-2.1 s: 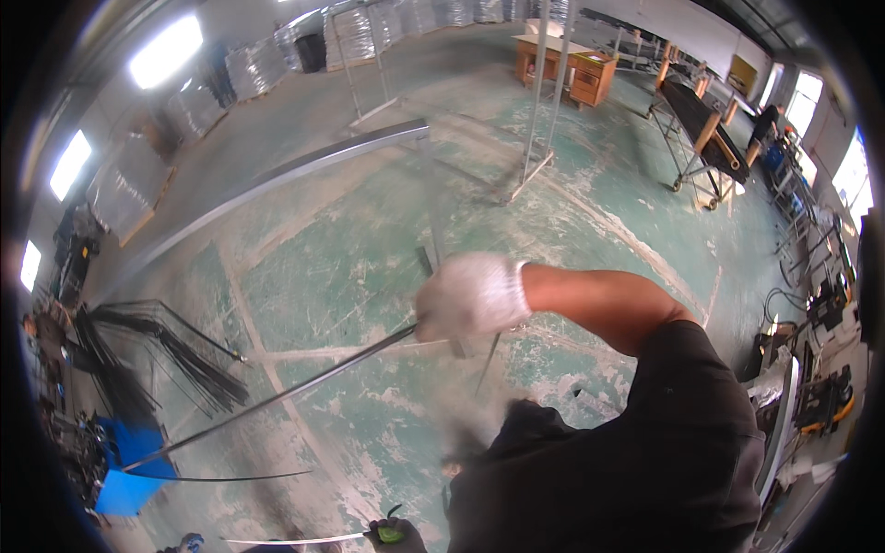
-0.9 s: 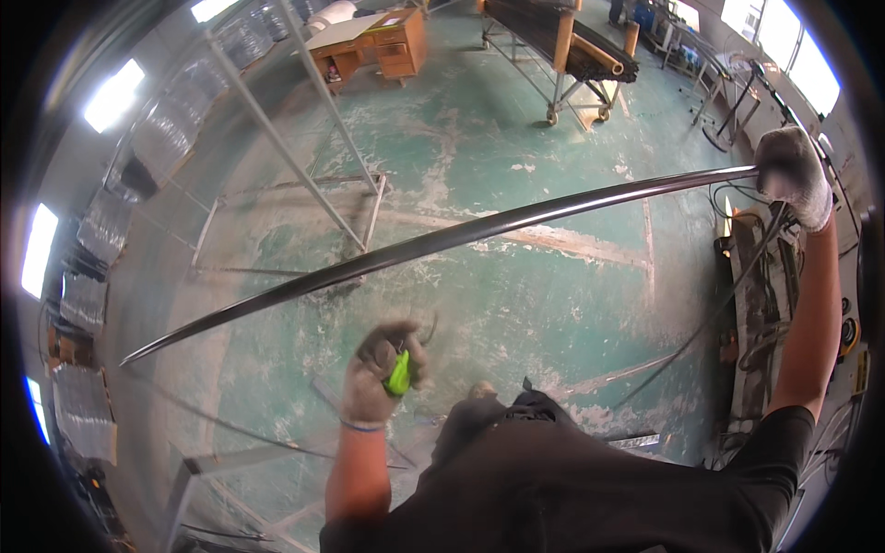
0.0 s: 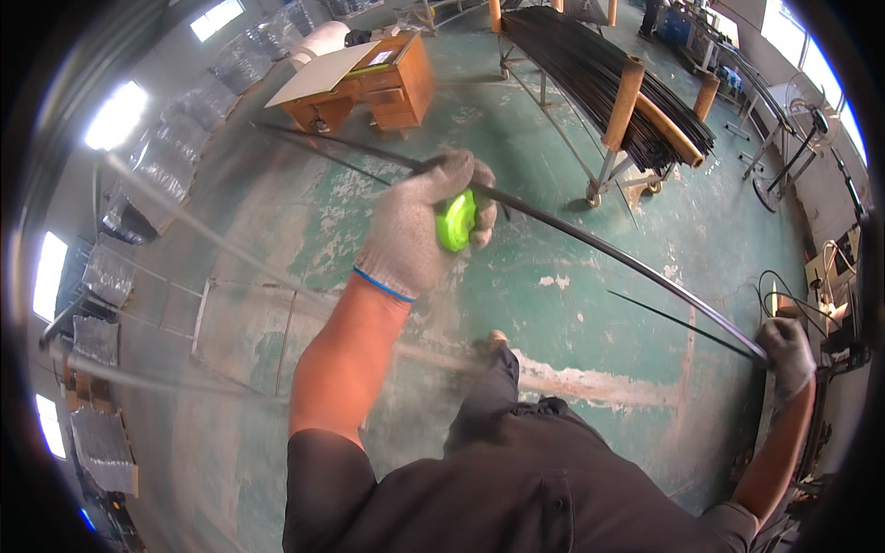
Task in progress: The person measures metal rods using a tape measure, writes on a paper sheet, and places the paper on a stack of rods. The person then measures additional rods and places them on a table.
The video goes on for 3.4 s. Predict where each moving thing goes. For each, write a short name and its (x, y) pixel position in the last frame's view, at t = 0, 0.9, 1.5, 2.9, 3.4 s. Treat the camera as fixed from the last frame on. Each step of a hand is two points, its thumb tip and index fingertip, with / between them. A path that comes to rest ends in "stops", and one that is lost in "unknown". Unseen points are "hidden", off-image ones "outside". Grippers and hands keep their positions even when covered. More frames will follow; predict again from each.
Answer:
U-shaped bent metal rod: (539, 216) (357, 87) (327, 98) (319, 82) (315, 84)
green tape measure: (456, 221) (283, 75) (300, 111) hidden hidden
left hand: (454, 153)/(477, 177) (276, 63)/(279, 67) (299, 101)/(301, 104) (308, 87)/(317, 87) (292, 97)/(294, 101)
right hand: (766, 323)/(761, 338) (481, 81)/(479, 91) (417, 62)/(418, 69) (310, 88)/(312, 93) (329, 73)/(330, 78)

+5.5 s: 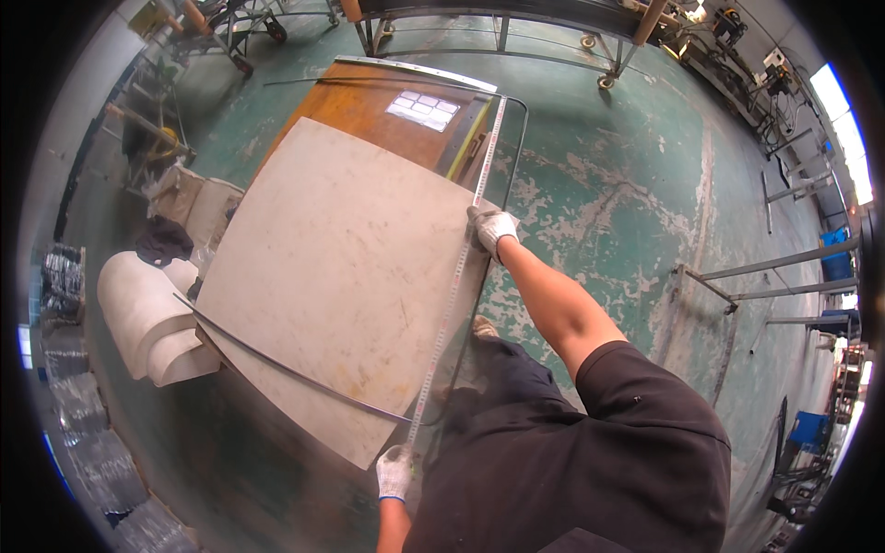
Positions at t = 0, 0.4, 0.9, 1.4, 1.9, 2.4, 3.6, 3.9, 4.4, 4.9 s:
U-shaped bent metal rod: (480, 293) (482, 314) (480, 315) (484, 312) (494, 296) (474, 316) (481, 309) stops
green tape measure: (411, 463) hidden hidden hidden hidden hidden (500, 425) (508, 423) (513, 430) (514, 431)
left hand: (408, 444)/(413, 454) (420, 438)/(421, 442) (422, 430)/(426, 439) (418, 429)/(424, 440) (420, 426)/(421, 442) (436, 426)/(441, 431) (479, 422)/(490, 418) (485, 420)/(495, 416) (488, 430)/(502, 424) (489, 432)/(502, 426)
right hand: (469, 211)/(469, 226) (479, 314)/(490, 319) (474, 308)/(475, 314) (475, 305)/(477, 310) (485, 309)/(496, 307) (444, 298)/(443, 308) (315, 383)/(331, 380) (328, 383)/(341, 383) (335, 393)/(349, 391) (339, 395)/(353, 390)

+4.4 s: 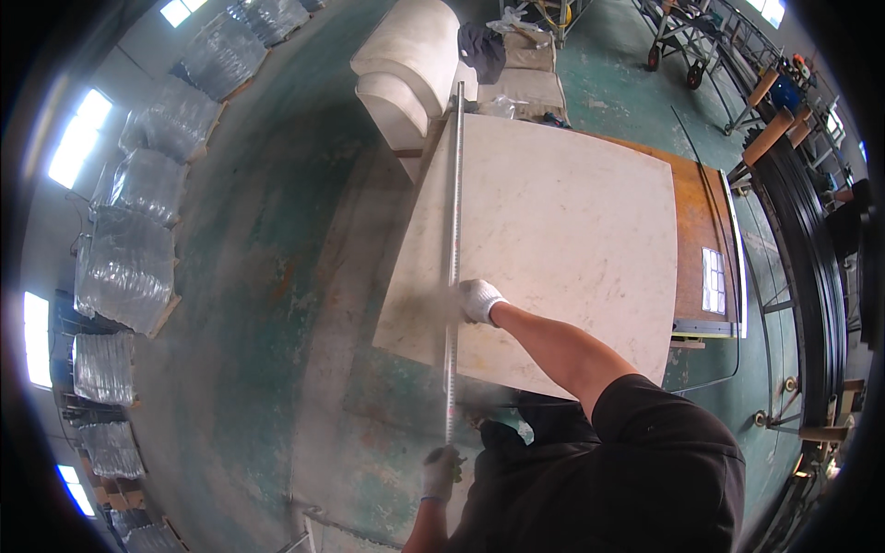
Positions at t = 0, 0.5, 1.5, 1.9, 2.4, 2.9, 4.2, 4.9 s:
U-shaped bent metal rod: (564, 404) (564, 404) (547, 404) (561, 404) (579, 406) (587, 412) (600, 414) (620, 419)
green tape measure: (455, 467) (454, 468) (458, 457) (460, 453) (443, 416) (462, 405) (436, 418) hidden
printed paper sheet: (714, 281) (714, 281) (714, 281) (714, 281) (714, 281) (714, 281) (711, 278) (776, 331)
left hand: (450, 445)/(457, 455) (448, 446)/(456, 455) (455, 446)/(463, 454) (455, 428)/(464, 434) (441, 389)/(449, 396) (462, 374)/(470, 380) (450, 398)/(443, 397) (471, 404)/(457, 403)
right hand: (448, 291)/(452, 304) (446, 295)/(453, 306) (503, 414)/(501, 402) (512, 416)/(519, 409) (547, 414)/(547, 408) (548, 425)/(547, 419) (701, 306)/(714, 308) (755, 348)/(749, 351)

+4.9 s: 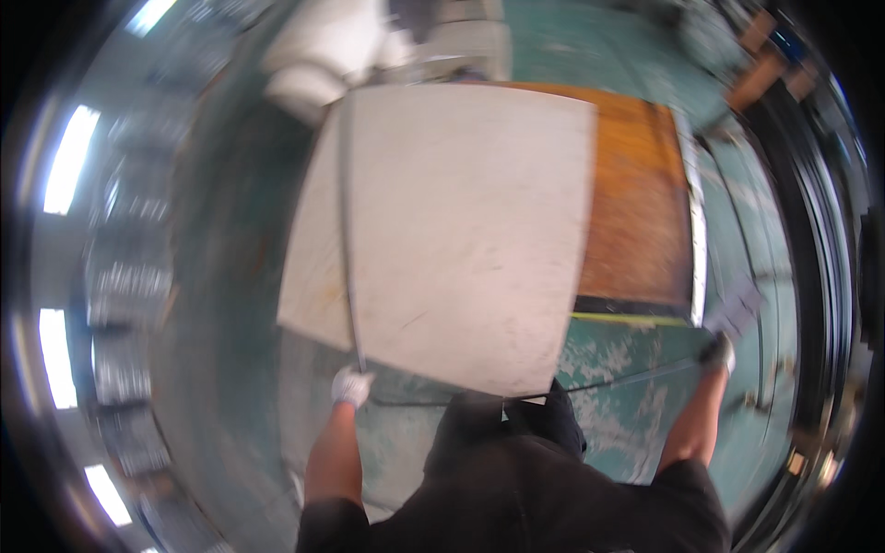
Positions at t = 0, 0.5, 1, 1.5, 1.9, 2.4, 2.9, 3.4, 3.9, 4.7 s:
U-shaped bent metal rod: (532, 397) (509, 396) (235, 343) (118, 397) (102, 431) (121, 469) (154, 530) outside outside outside
green tape measure: hidden hidden (314, 465) (205, 417) (192, 457) (178, 497) (168, 544) outside outside outside
printed paper sheet: (736, 307) (772, 115) (187, 341) (107, 402) (89, 434) (136, 465) (162, 526) outside outside outside
left hand: (361, 381)/(352, 379) (358, 433)/(354, 427) (295, 453)/(299, 444) (188, 412)/(197, 406) (181, 453)/(186, 452) (171, 496)/(174, 494) (162, 544)/(164, 545) outside outside outside
right hand: (711, 322)/(704, 325) (783, 157)/(776, 172) unknown

